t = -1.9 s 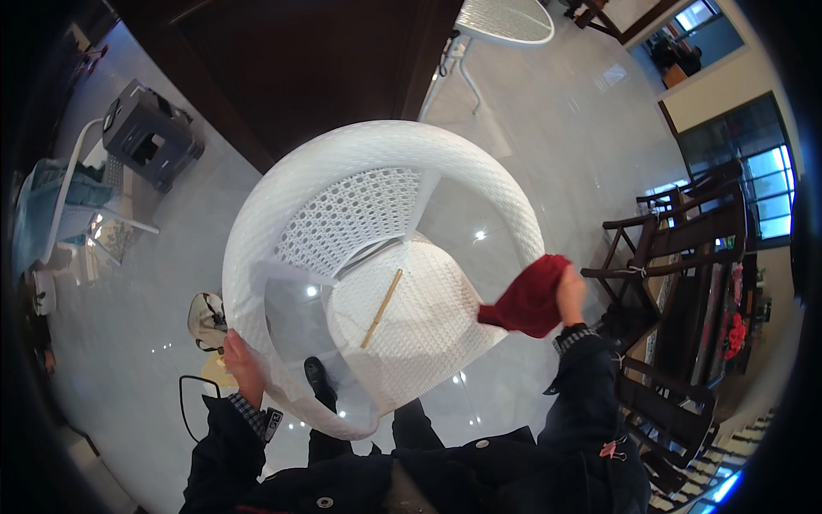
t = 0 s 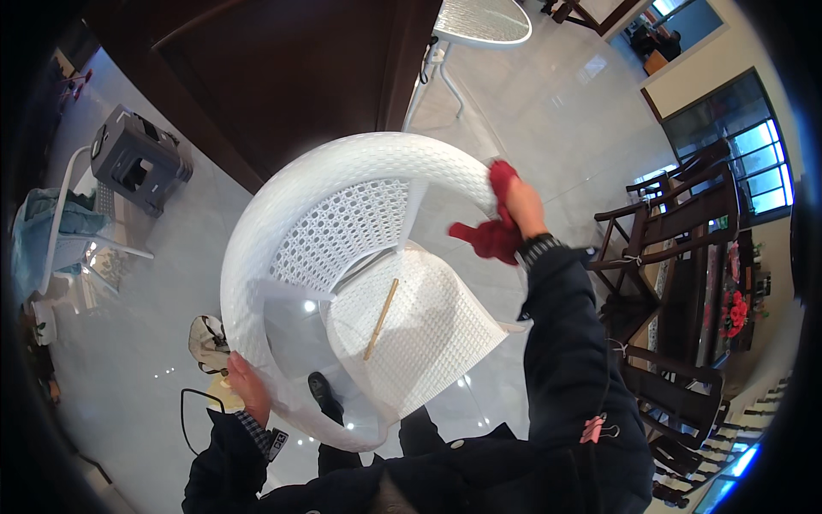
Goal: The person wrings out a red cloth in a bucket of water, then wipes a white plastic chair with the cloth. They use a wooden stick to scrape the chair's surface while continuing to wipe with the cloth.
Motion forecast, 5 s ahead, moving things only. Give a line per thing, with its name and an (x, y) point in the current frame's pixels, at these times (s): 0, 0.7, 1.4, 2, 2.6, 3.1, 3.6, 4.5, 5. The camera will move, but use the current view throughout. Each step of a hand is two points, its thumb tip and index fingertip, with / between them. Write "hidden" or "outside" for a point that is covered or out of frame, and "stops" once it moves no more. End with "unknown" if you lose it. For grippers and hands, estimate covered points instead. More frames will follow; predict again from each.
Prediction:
red cloth: (498, 221) (296, 221) (481, 207) (460, 162) (279, 200) (486, 194) (514, 321) (494, 184) (526, 325)
left hand: (234, 354)/(246, 355) (234, 354)/(241, 353) (231, 353)/(237, 348) (238, 353)/(247, 358) (229, 354)/(232, 345) (223, 351)/(221, 341) (220, 345)/(220, 335) (216, 351)/(216, 343) (218, 348)/(223, 338)
right hand: (504, 188)/(502, 197) (227, 249)/(233, 244) (493, 177)/(494, 182) (425, 135)/(433, 150) (255, 197)/(268, 191) (497, 176)/(500, 191) (535, 314)/(534, 313) (481, 191)/(491, 167) (534, 315)/(543, 303)

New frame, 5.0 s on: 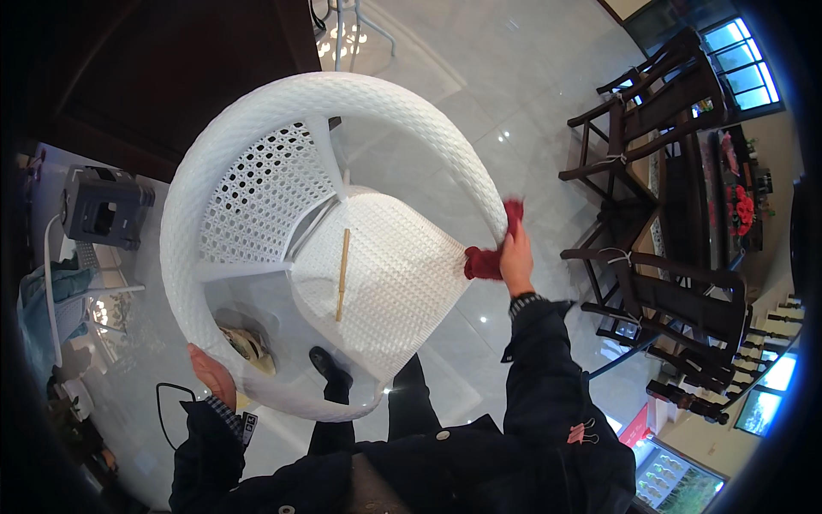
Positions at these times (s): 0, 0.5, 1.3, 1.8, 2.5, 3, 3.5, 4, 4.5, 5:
red cloth: (498, 248) (408, 97) (474, 253) (472, 173) (476, 185) (472, 172) (290, 90) (193, 224) (270, 65) (319, 66)
left hand: (192, 347)/(199, 337) (186, 347)/(195, 335) (176, 347)/(178, 344) (189, 353)/(192, 345) (196, 353)/(204, 342) (204, 345)/(217, 343) (210, 344)/(223, 346) (207, 342)/(221, 348) (209, 341)/(225, 348) (215, 341)/(228, 349)
right hand: (504, 234)/(513, 219) (398, 118)/(420, 89) (509, 241)/(498, 239) (476, 180)/(490, 166) (478, 191)/(497, 176) (481, 135)/(477, 131) (260, 101)/(267, 80) (158, 248)/(159, 241) outside (305, 78)/(321, 59)

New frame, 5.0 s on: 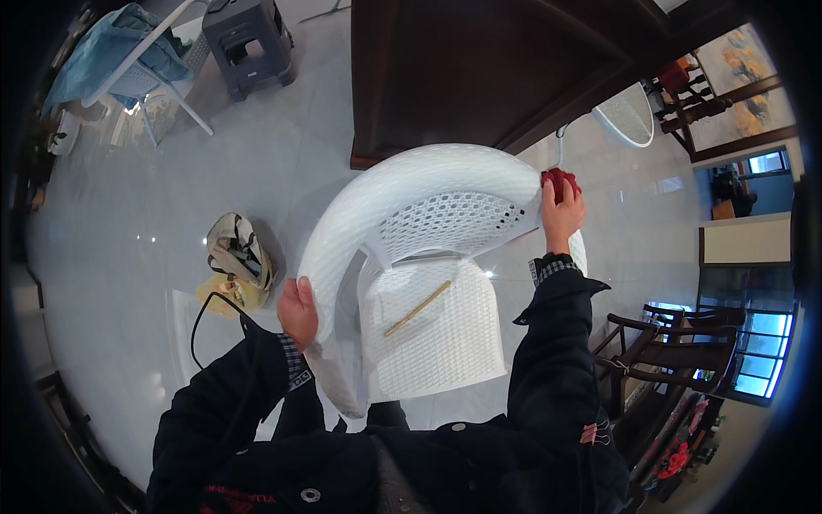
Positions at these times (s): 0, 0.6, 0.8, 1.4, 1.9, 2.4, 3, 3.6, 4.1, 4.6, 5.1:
red cloth: (557, 182) (330, 195) (353, 213) (371, 159) (422, 161) (320, 216) (322, 197) (481, 185) (451, 148) (287, 268) (408, 165)
left hand: (303, 279)/(301, 291) (304, 278)/(303, 290) (303, 276)/(302, 287) (307, 278)/(308, 288) (304, 278)/(309, 286) (304, 278)/(308, 286) (307, 279)/(311, 288) (304, 279)/(308, 286) (302, 280)/(308, 289) (298, 280)/(305, 270) (280, 281)/(300, 277)
right hand: (545, 181)/(560, 178) (319, 226)/(323, 217) (407, 191)/(402, 188) (359, 193)/(372, 177) (452, 128)/(461, 100) (323, 227)/(328, 214) (335, 205)/(344, 197) (517, 134)/(525, 123) (421, 160)/(424, 149) (306, 274)/(300, 281) (426, 121)/(423, 108)

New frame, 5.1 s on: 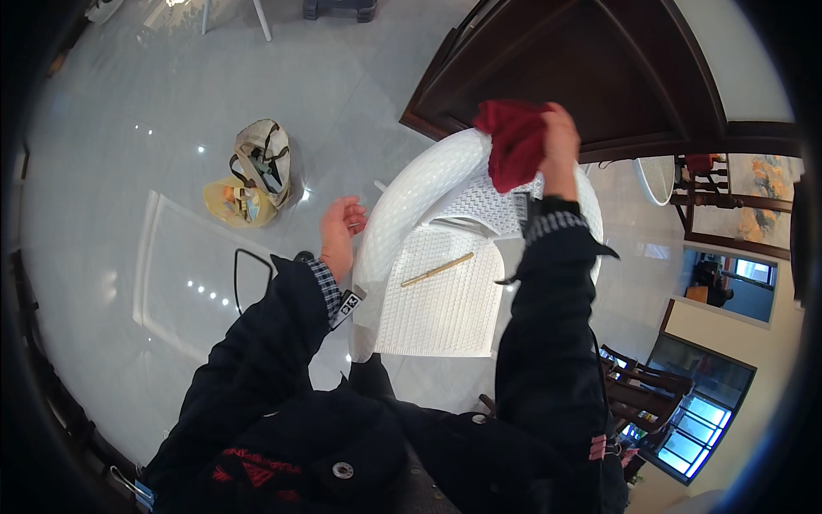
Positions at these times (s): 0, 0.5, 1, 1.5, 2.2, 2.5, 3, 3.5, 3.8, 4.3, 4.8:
red cloth: (514, 139) (437, 152) (352, 299) (461, 145) (415, 298) (454, 172) (449, 186) (429, 260) (490, 162) (406, 184) (364, 289)
left hand: (339, 198)/(358, 201) (307, 222)/(330, 227) (287, 230)/(307, 236) (313, 230)/(330, 242) (380, 192)/(388, 208) (385, 196)/(384, 201) (379, 196)/(380, 207) (380, 197)/(382, 209) (378, 198)/(386, 208) (306, 186)/(313, 193) (359, 163)/(363, 167)
right hand: (547, 113)/(544, 101) (402, 178)/(409, 168) (367, 305)/(360, 290) (418, 163)/(470, 149) (440, 275)/(452, 259) (418, 175)/(461, 178) (434, 181)/(465, 178) (449, 224)/(473, 206) (487, 130)/(504, 129) (358, 226)/(369, 206) (343, 328)/(342, 315)

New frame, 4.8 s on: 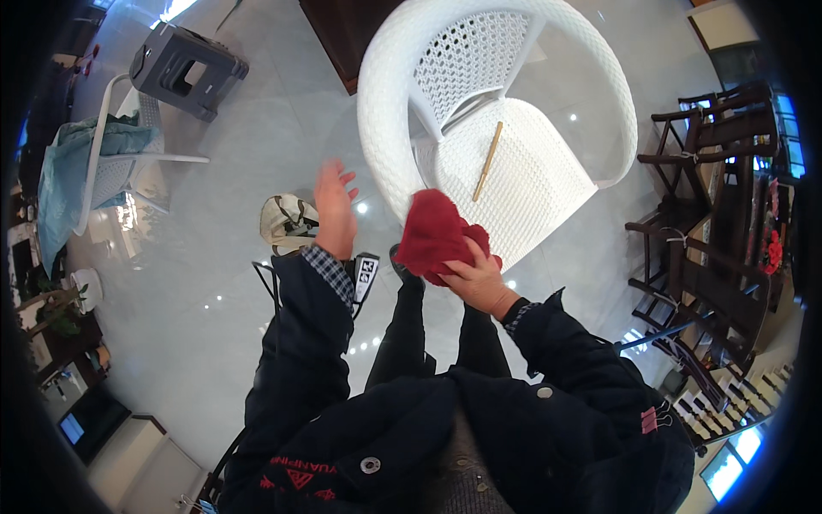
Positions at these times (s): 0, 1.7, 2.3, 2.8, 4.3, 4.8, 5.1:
red cloth: (437, 236) (479, 275) (525, 215) (421, 85) (482, 61) (491, 55) (473, 51)
left hand: (329, 162)/(340, 160) (319, 138)/(316, 142) (337, 152)/(343, 153) (342, 157)/(337, 151) (342, 168)/(333, 162) (341, 168)/(332, 160) unknown
right hand: (450, 280)/(439, 272) (475, 300)/(482, 275) (521, 233)/(527, 207) (423, 128)/(435, 86) (480, 74)/(486, 46) (489, 62)/(500, 38) (466, 53)/(474, 27)

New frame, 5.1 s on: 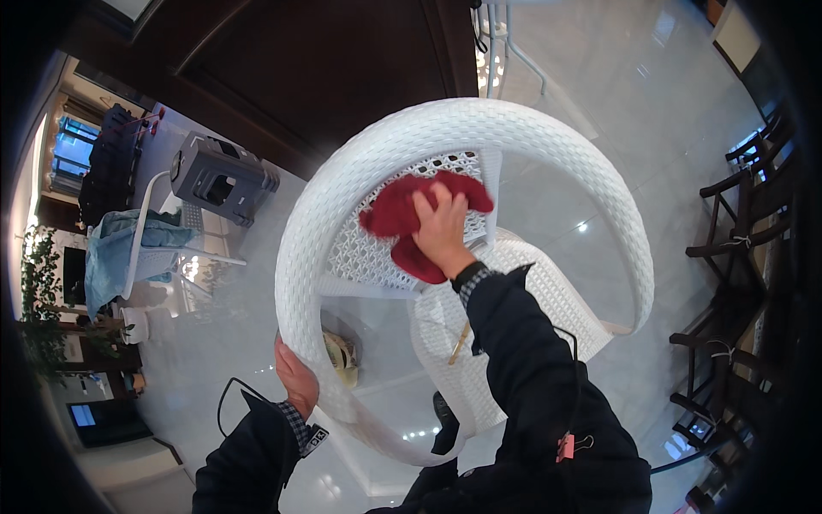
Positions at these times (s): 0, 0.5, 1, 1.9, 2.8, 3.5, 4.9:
red cloth: (417, 212) (463, 141) (505, 111) (537, 133) (627, 222) (279, 277) (299, 196)
right hand: (415, 212)/(411, 183) (462, 132)/(463, 108) (482, 113)/(497, 102) (529, 141)/(537, 124) (644, 204)/(641, 195) (282, 303)/(283, 285) (298, 228)/(306, 220)

